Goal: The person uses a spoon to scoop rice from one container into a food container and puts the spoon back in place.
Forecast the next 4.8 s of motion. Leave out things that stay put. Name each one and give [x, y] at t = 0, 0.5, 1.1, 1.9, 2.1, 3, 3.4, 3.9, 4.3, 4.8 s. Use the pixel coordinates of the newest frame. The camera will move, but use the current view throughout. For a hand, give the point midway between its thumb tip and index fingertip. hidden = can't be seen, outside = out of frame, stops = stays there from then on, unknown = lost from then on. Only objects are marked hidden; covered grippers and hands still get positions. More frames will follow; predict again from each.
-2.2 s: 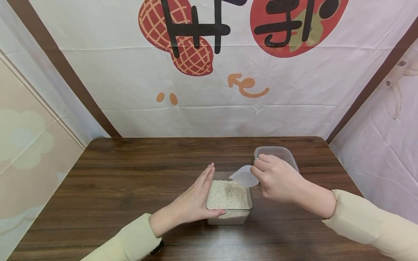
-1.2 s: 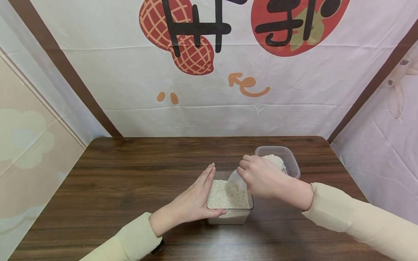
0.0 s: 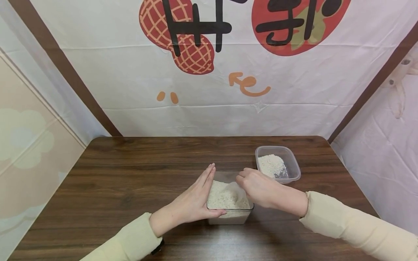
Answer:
translucent plastic scoop: [234, 191] [233, 193] [229, 195] [228, 193] [229, 193] [232, 190] [235, 187] [239, 183] [242, 179] [249, 172]
right hand: [237, 186] [238, 188] [238, 188] [239, 187] [238, 186] [242, 185] [248, 184] [253, 182] [257, 180] [264, 173]

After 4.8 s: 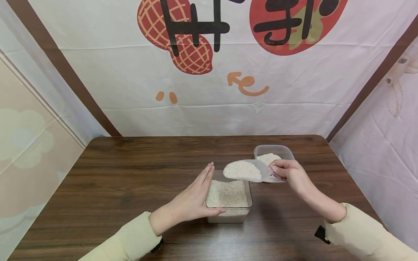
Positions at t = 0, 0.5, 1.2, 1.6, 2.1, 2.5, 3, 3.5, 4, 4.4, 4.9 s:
translucent plastic scoop: [248, 171] [258, 163] [272, 157] [279, 155] [289, 155] [296, 156] [301, 158] [305, 161] [306, 165] [308, 168] [308, 169]
right hand: [263, 172] [273, 165] [286, 161] [293, 159] [301, 159] [309, 161] [314, 163] [319, 166] [319, 169] stops

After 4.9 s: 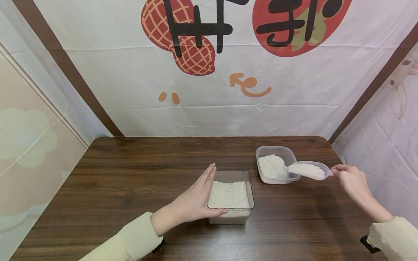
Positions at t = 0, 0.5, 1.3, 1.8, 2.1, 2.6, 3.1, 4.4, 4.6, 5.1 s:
translucent plastic scoop: [310, 170] [311, 169] [312, 164] [314, 162] [310, 164] [299, 162] [291, 161] [274, 163] [271, 163] [263, 167]
right hand: [323, 171] [323, 168] [325, 163] [326, 162] [321, 163] [310, 160] [302, 158] [286, 160] [284, 160] [275, 162]

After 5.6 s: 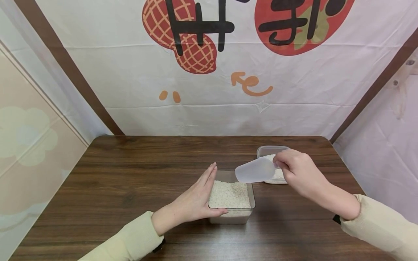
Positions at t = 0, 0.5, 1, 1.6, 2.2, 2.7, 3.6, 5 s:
translucent plastic scoop: [257, 170] [254, 174] [250, 175] [243, 176] [238, 180] [238, 183] [236, 190] [231, 195]
right hand: [270, 165] [265, 167] [262, 171] [251, 173] [241, 174] [242, 177] [240, 183] [239, 189]

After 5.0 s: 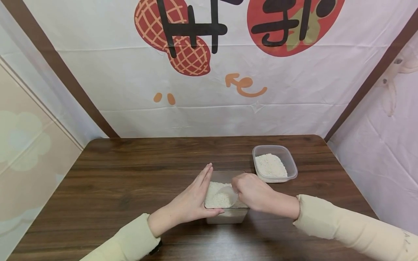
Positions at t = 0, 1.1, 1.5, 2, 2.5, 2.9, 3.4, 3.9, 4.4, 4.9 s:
translucent plastic scoop: [226, 196] [224, 196] [227, 194] [229, 193] [230, 192] [233, 189] [236, 185] [241, 180] [248, 174] [257, 168]
right hand: [234, 190] [233, 187] [236, 187] [238, 187] [240, 187] [245, 186] [249, 182] [255, 179] [262, 174] [271, 170]

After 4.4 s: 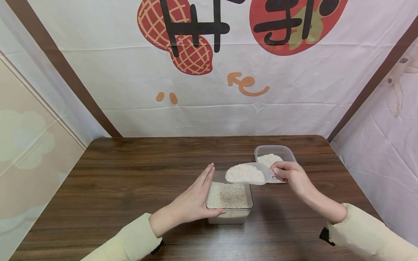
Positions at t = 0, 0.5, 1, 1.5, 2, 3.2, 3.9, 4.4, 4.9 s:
translucent plastic scoop: [250, 173] [259, 167] [268, 162] [276, 157] [281, 155] [287, 155] [289, 157] [292, 157] [293, 157]
right hand: [264, 174] [273, 169] [281, 165] [288, 162] [293, 160] [300, 159] [301, 159] [303, 158] [304, 157]

